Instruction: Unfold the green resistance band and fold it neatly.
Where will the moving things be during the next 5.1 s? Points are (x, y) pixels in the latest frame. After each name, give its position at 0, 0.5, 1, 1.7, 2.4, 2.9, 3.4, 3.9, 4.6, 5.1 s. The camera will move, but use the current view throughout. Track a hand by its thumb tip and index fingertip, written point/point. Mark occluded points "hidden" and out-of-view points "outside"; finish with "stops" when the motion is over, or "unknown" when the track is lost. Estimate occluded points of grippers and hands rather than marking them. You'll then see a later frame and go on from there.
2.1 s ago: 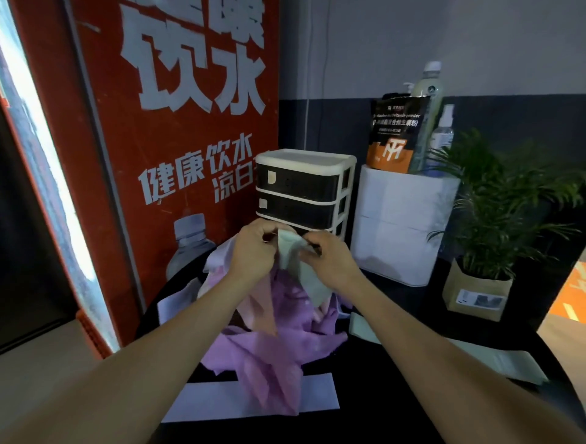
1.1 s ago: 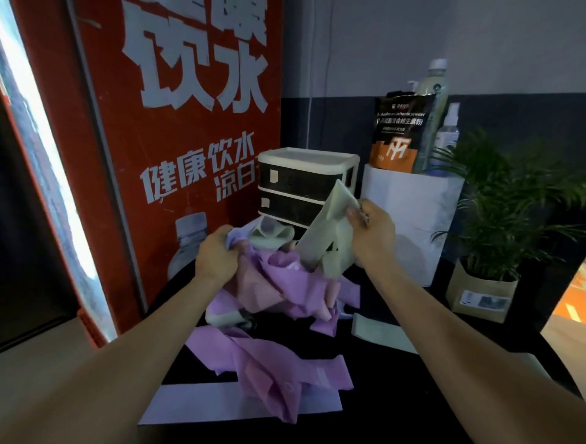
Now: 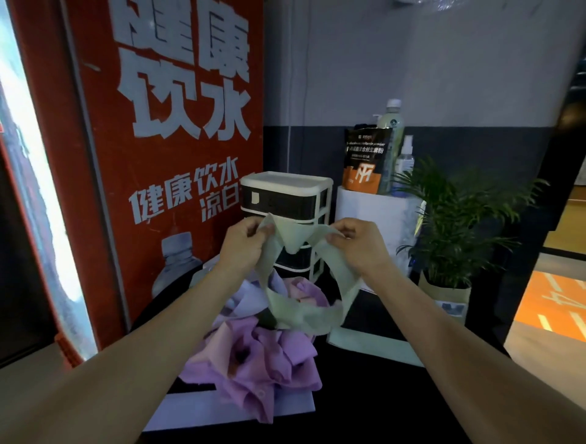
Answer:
green resistance band: (307, 275) (298, 290) (323, 296) (338, 259) (343, 299) (362, 327) (400, 340) (422, 342) (410, 350) (408, 349)
left hand: (271, 223)/(275, 230) (278, 212)/(290, 214) (307, 218)/(322, 224) (264, 274)/(266, 277) (286, 282)/(288, 286) (302, 290)/(310, 291) (335, 308)/(336, 310) (338, 320)/(335, 314) (339, 343)/(334, 321) (336, 345)/(335, 322)
right hand: (324, 236)/(324, 234) (299, 264)/(294, 259) (319, 217)/(327, 217) (388, 231)/(395, 238) (417, 273)/(412, 277) (427, 290)/(425, 303) (465, 325)/(462, 325) (486, 335)/(487, 335) (442, 348)/(449, 332) (413, 359)/(410, 349)

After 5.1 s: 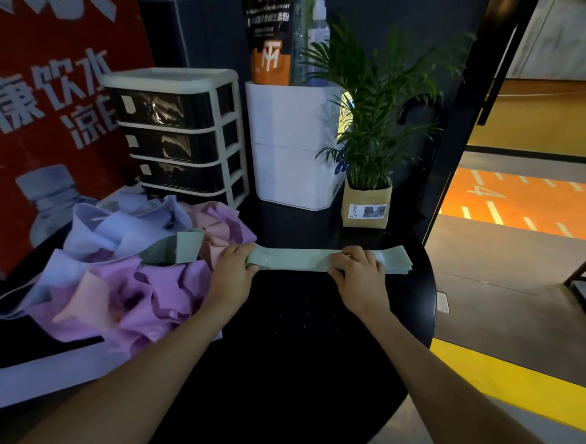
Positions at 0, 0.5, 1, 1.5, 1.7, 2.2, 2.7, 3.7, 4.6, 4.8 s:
green resistance band: (316, 259) (341, 260) (322, 259) stops
green resistance band: (177, 247) (177, 247) (174, 245) (143, 217) (126, 194) (101, 149) (128, 136) (172, 183) (258, 156) (272, 180)
bunch of purple, pink and lavender resistance bands: (133, 275) (133, 275) (133, 275) (109, 284) (110, 280) (102, 280) (136, 275) stops
left hand: (253, 266)/(252, 243) (245, 263)/(251, 248) (150, 254)/(151, 231) (96, 207)/(108, 204) (82, 203)/(92, 208) (143, 202)/(119, 178) (103, 192)/(105, 210) (178, 115)/(196, 114) (238, 90)/(239, 77) (222, 130)/(218, 121)
right hand: (331, 266)/(330, 257) (294, 259)/(289, 242) (168, 251)/(197, 245) (170, 182)/(161, 180) (157, 143)/(147, 138) (125, 96)/(117, 90) (198, 51)/(191, 39) (202, 90)/(197, 79) (277, 216)/(281, 209) (321, 224)/(331, 226)

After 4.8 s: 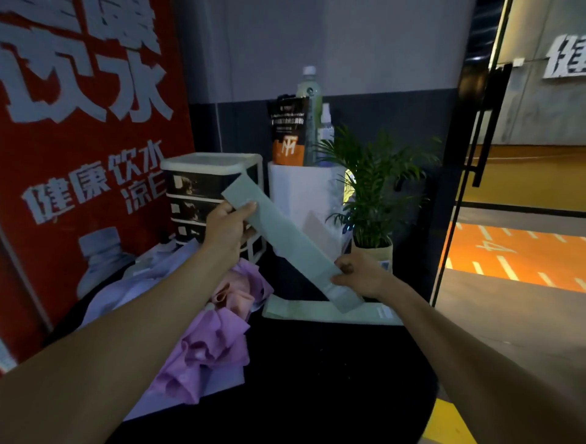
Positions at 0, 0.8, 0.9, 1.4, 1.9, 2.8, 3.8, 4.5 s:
green resistance band: (293, 244) (340, 305) (340, 306) (334, 307) (332, 308) (309, 313) stops
green resistance band: hidden hidden (210, 308) (210, 308) (210, 308) hidden (169, 271) (189, 230)
bunch of purple, pink and lavender resistance bands: (192, 325) (192, 325) (192, 325) (192, 325) (192, 325) (192, 325) (154, 333) (168, 325)
left hand: (254, 205)/(252, 199) (273, 294)/(271, 292) (273, 299)/(272, 296) (278, 315)/(274, 297) (276, 316)/(275, 299) (225, 292)/(231, 285) (150, 289)/(152, 277) (150, 285)/(153, 276)
right hand: (332, 279)/(340, 281) (400, 295)/(402, 289) (399, 298)/(401, 289) (352, 316)/(356, 301) (347, 318)/(346, 310) (259, 297)/(253, 289) (188, 237)/(185, 243) (210, 169)/(200, 171)

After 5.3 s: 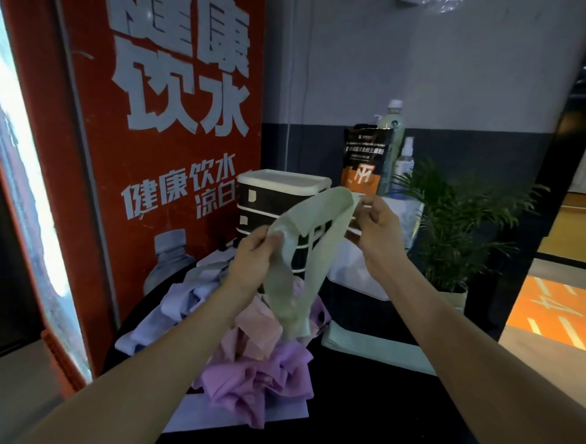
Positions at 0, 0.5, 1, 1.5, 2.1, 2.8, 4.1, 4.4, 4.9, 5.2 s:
green resistance band: (307, 252) (305, 306) (356, 279) (361, 274) (379, 328) (423, 284) (425, 354) (421, 354) (416, 353) (414, 354)
left hand: (280, 232)/(281, 245) (300, 231)/(308, 235) (338, 299)/(330, 277) (290, 275)/(291, 271) (335, 316)/(335, 310) (395, 215)/(392, 209) (336, 329)/(335, 322) (341, 336)/(339, 315) (342, 348)/(346, 334) (342, 348)/(347, 336)
right hand: (358, 207)/(350, 205) (346, 232)/(337, 244) (385, 227)/(382, 231) (425, 255)/(417, 259) (406, 262)/(403, 263) (391, 310)/(391, 294) (476, 350)/(475, 342) (461, 346)/(461, 333) (413, 363)/(409, 349) (409, 364)/(407, 350)

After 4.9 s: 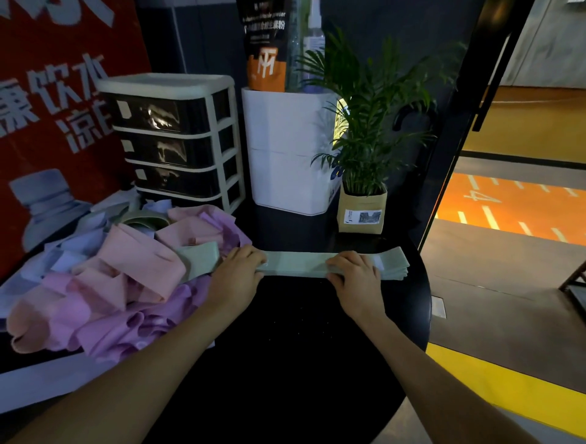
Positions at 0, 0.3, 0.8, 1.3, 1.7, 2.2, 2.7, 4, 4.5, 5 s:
green resistance band: (313, 264) (309, 265) (243, 276) stops
green resistance band: (199, 259) (199, 259) (199, 259) (170, 259) (106, 185) (131, 161) (133, 170) (161, 298) (192, 264) (192, 264)
bunch of purple, pink and lavender resistance bands: (124, 279) (124, 279) (124, 279) (124, 279) (112, 289) (118, 284) stops
left hand: (259, 270)/(263, 256) (258, 271)/(264, 257) (191, 273)/(199, 255) (129, 278)/(139, 262) (104, 267)/(120, 258) (158, 182)/(144, 159) (144, 154)/(158, 158) (191, 190)/(194, 200) (237, 240)/(239, 228) (234, 244)/(228, 240)
right hand: (330, 271)/(328, 258) (327, 272)/(326, 260) (225, 253)/(226, 239) (190, 242)/(194, 233) (144, 134)/(136, 129) (163, 140)/(150, 126) (182, 157)/(181, 128) (186, 188)/(177, 178) (234, 154)/(224, 156) (257, 179)/(259, 194)

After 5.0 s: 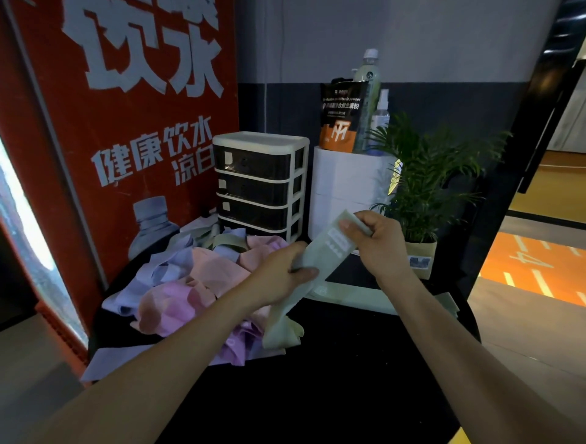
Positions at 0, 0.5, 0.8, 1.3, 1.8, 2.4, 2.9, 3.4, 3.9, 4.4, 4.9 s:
green resistance band: (307, 275) (322, 273) (322, 291) (361, 285) (386, 286) (384, 294) (381, 292) (373, 286) stops
green resistance band: (229, 241) (229, 241) (229, 241) (229, 241) (229, 241) (229, 241) (229, 241) (229, 241) (239, 245) (226, 243) (223, 218)
left hand: (318, 268)/(314, 264) (286, 293)/(286, 283) (277, 295)/(269, 296) (296, 266)/(300, 267) (316, 269)/(323, 267) (321, 277)/(321, 272) (322, 296)/(320, 269) (321, 275)/(318, 262) (245, 249)/(248, 244) (211, 248)/(217, 235) (218, 230)/(218, 222)
right hand: (342, 220)/(342, 232) (384, 232)/(387, 250) (388, 258)/(391, 275) (427, 285)/(424, 285) (449, 288)/(451, 281) (445, 295)/(446, 286) (384, 308)/(385, 286) (366, 290)/(366, 277) (285, 257)/(281, 248) (240, 245)/(238, 241) (229, 200)/(222, 198)

